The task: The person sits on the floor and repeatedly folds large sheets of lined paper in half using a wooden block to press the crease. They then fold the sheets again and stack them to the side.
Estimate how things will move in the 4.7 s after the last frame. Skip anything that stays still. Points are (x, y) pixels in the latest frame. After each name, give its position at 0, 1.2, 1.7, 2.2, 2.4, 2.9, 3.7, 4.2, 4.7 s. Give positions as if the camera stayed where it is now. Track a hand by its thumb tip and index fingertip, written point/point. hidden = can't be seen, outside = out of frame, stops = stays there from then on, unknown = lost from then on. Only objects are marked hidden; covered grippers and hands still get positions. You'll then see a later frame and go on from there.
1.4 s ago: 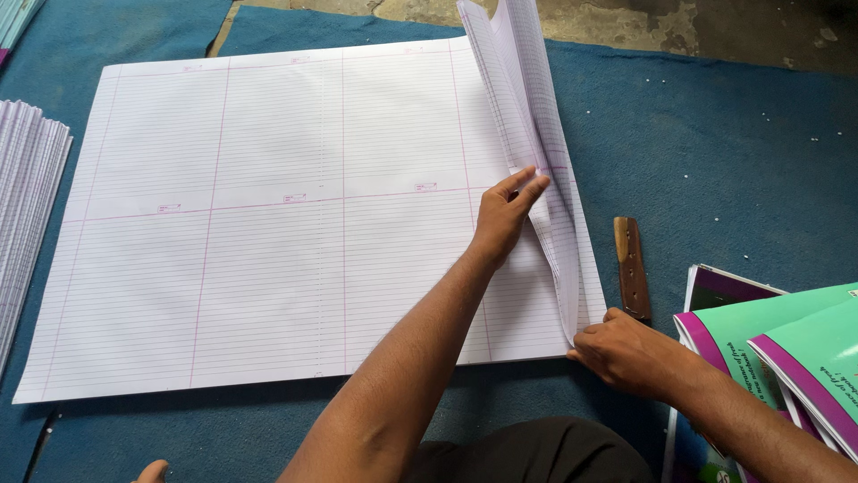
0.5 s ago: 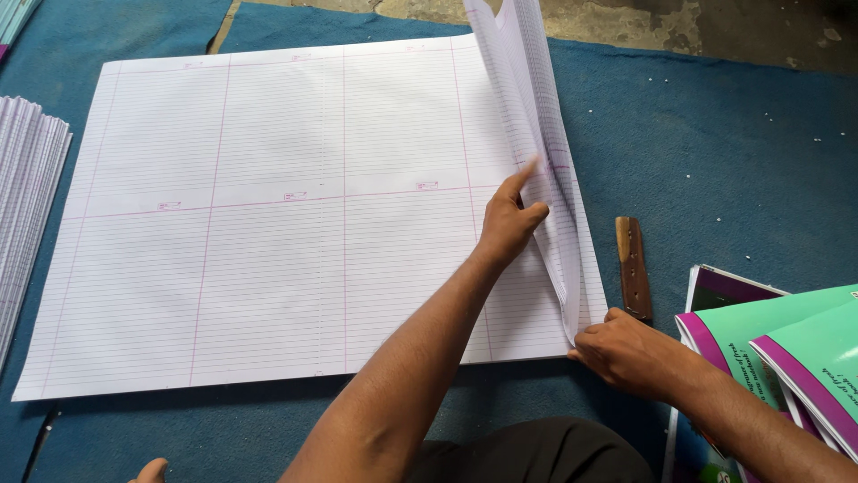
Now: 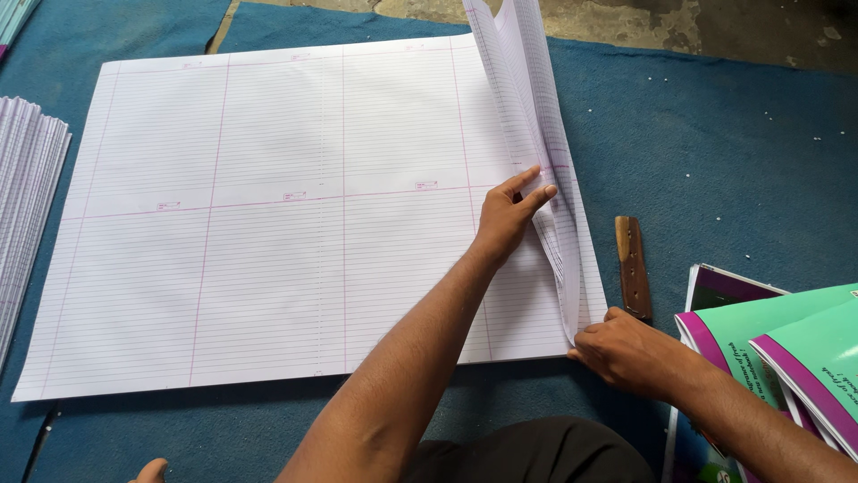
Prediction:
bunch of large lined paper sheets: (346, 204) (346, 205) (344, 203) (342, 204) (341, 202) (343, 204) (312, 214) (319, 212) (238, 212)
left hand: (554, 189)/(538, 171) (553, 190)/(544, 182) (549, 189)/(545, 197) (547, 190)/(540, 199) (554, 186)/(533, 152) (546, 178)/(532, 169) (416, 179)/(413, 188) (251, 219)/(247, 219) (143, 226)/(132, 224)
right hand: (569, 361)/(601, 370) (569, 361)/(599, 368) (572, 358)/(608, 368) (545, 231)/(576, 212) (554, 202)/(582, 200) (586, 232)/(596, 245) (404, 221)/(424, 230) (366, 240)/(410, 192) (311, 250)/(344, 188)

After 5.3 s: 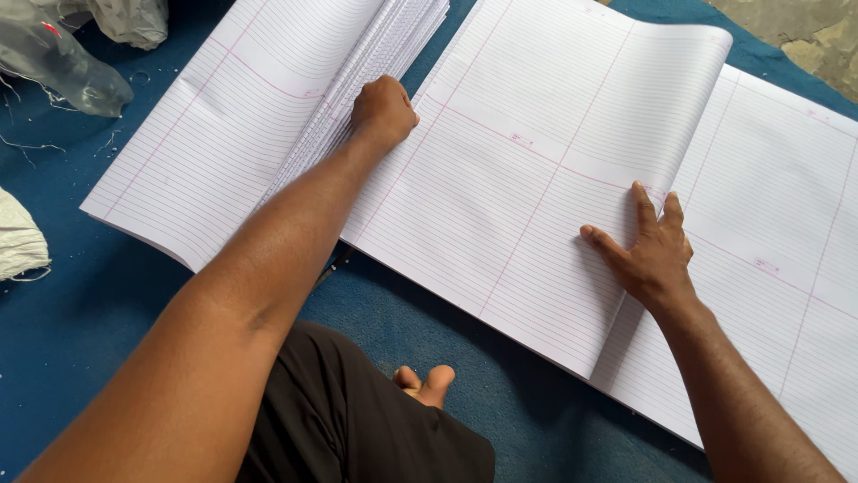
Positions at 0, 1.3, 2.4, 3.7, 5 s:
bunch of large lined paper sheets: (536, 168) (541, 169) (523, 174) (518, 163) (539, 159)
brown wooden block: outside outside outside (774, 290) (687, 146)
left hand: (417, 118)/(407, 113) (466, 130)/(467, 126) (546, 239)/(566, 158) (540, 232)/(586, 163) (548, 229)/(593, 163)
right hand: (591, 229)/(640, 189) (610, 207)/(638, 181) (793, 337)/(801, 321) (757, 295)/(746, 263) (680, 166)/(679, 134)

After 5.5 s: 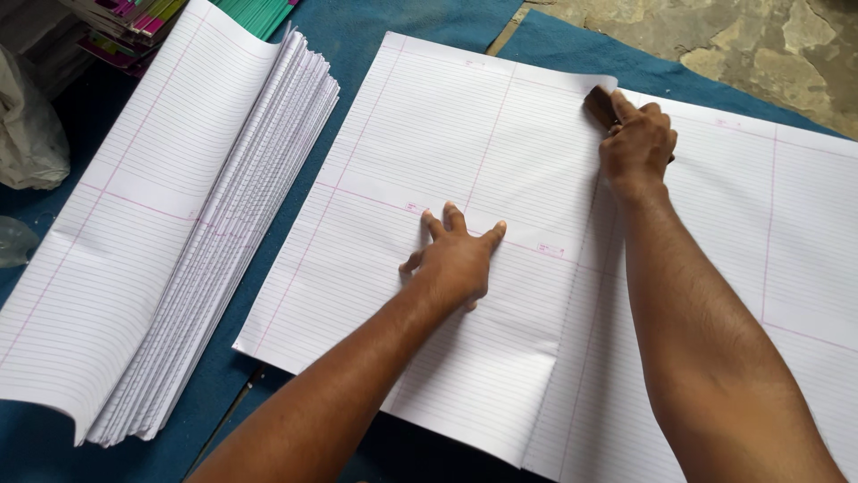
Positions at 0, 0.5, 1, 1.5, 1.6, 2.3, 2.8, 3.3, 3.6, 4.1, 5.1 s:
bunch of large lined paper sheets: (449, 241) (448, 235) (443, 238) (448, 231) (445, 230) (445, 233) (460, 222) (465, 231) (466, 233) (457, 233) (520, 266)
brown wooden block: (606, 111) (621, 86) (595, 142) (572, 250) (565, 277) (540, 449) (557, 462) (720, 378) (767, 370) (772, 399) (772, 399)
left hand: (464, 297)/(506, 223) (459, 266)/(503, 224) (464, 297)/(507, 221) (474, 302)/(477, 231) (470, 299)/(464, 243) (475, 298)/(448, 259) (420, 305)/(405, 258) (372, 273)/(346, 234) (375, 274)/(351, 236) (376, 278)/(351, 242) (392, 250)/(370, 243)
right hand: (620, 129)/(617, 95) (629, 110)/(639, 73) (609, 156)/(603, 123) (586, 259)/(575, 225) (583, 286)/(568, 250) (562, 452)/(528, 418) (585, 469)/(544, 432) (713, 377)/(727, 334) (773, 392)/(779, 366) (592, 299)/(625, 287) (668, 314)/(663, 324)

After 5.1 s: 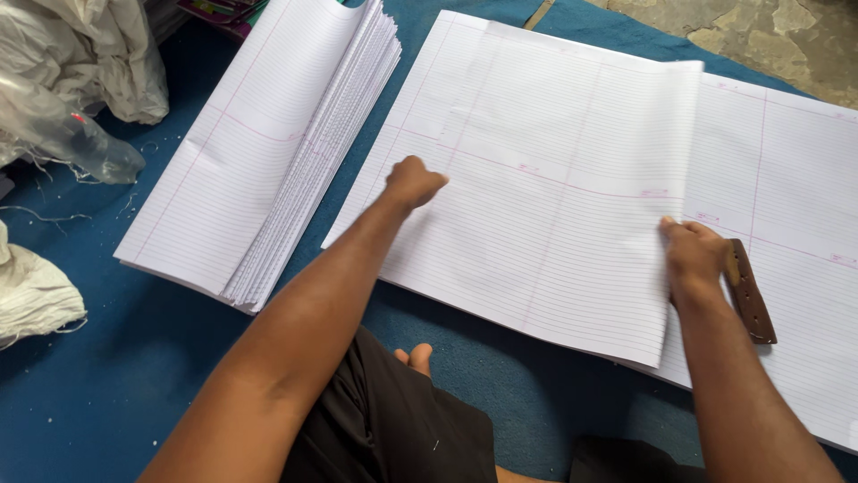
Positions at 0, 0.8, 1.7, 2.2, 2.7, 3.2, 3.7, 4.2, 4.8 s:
bunch of large lined paper sheets: (550, 190) (549, 190) (521, 169) stops
brown wooden block: (748, 291) (748, 291) (748, 291) (748, 291) (748, 291) (748, 291) (748, 291) (748, 291) (710, 255)
left hand: (445, 180)/(425, 179) (442, 180)/(441, 178) (456, 184)/(443, 181) (449, 182)/(442, 180) (450, 180)/(442, 181) (445, 179)/(437, 176) (459, 175)/(465, 177) (483, 207)/(497, 162) (483, 209)/(518, 146)
right hand: (667, 222)/(662, 232) (583, 202)/(581, 201) (498, 197)/(541, 162) (490, 197)/(531, 164) (488, 199)/(531, 166) (487, 202)/(532, 168) (509, 193)/(536, 163) (689, 238)/(711, 210) (706, 264)/(724, 259)

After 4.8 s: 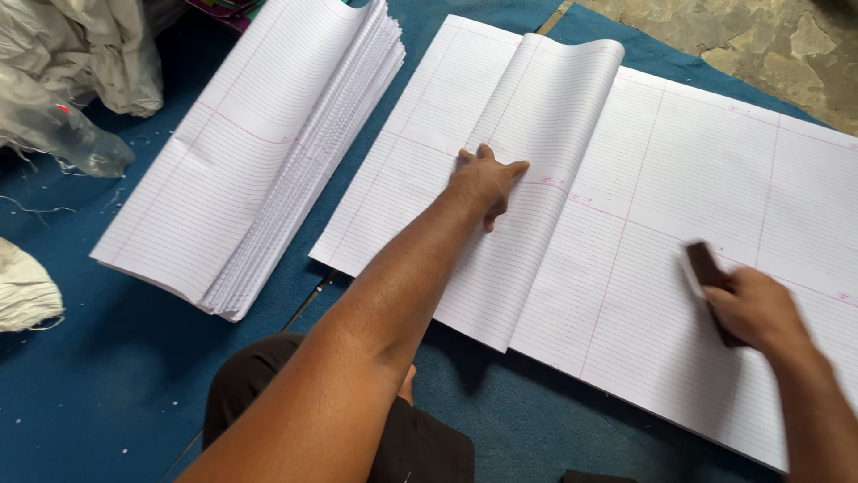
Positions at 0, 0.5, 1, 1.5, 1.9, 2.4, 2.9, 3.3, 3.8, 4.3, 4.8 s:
brown wooden block: (713, 288) (525, 236) (531, 232) (581, 119) (606, 66) (614, 72) (575, 146) (545, 249) (520, 350) (547, 321) (776, 335)
left hand: (482, 225)/(523, 162) (481, 226)/(528, 163) (479, 222)/(528, 162) (482, 228)/(522, 164) (482, 211)/(520, 165) (488, 203)/(522, 167) (479, 225)/(523, 157) (490, 227)/(495, 179) (485, 227)/(481, 179) (503, 242)/(493, 205) (549, 292)/(538, 238)
right hand: (707, 294)/(725, 290) (533, 257)/(528, 229) (540, 263)/(538, 231) (589, 149)/(593, 121) (613, 99)/(622, 71) (621, 102)/(631, 80) (582, 170)/(578, 142) (550, 263)/(540, 237) (527, 353)/(509, 327) (549, 330)/(539, 302) (767, 345)/(772, 311)

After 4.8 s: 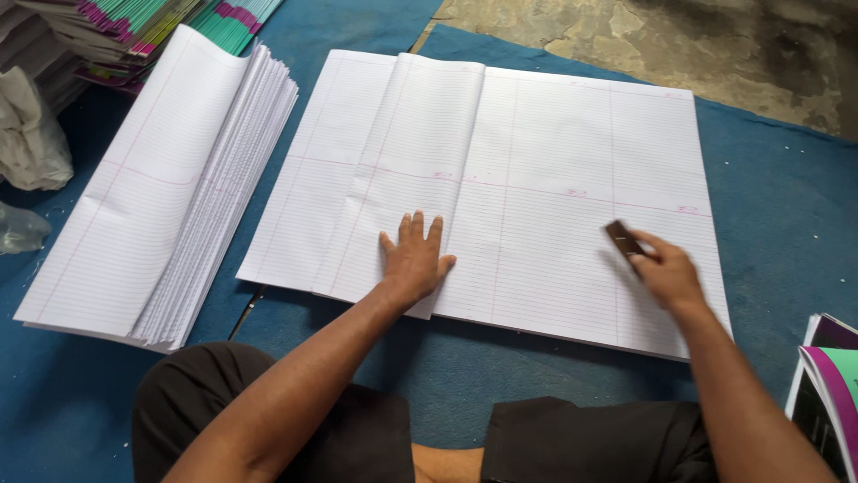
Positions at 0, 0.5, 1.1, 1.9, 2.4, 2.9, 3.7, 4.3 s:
bunch of large lined paper sheets: (406, 184) (408, 179) (418, 179) (486, 168) (463, 189) (382, 167) (139, 174) (147, 183)
brown wooden block: (627, 246) (754, 282) (762, 313) (762, 313) (762, 313) (762, 313) hidden hidden
left hand: (455, 259)/(437, 216) (452, 225)/(433, 184) (442, 206)/(439, 188) (453, 157)/(464, 156) (425, 201)/(407, 187) (349, 166)/(340, 140) (106, 179)/(100, 164) (113, 200)/(91, 182)
right hand: (636, 259)/(635, 232) (742, 300)/(763, 286) (696, 253)/(727, 223) (521, 209)/(512, 223) (492, 228)/(515, 227) (409, 202)/(432, 195) (152, 216)/(188, 204) (150, 243)/(207, 199)

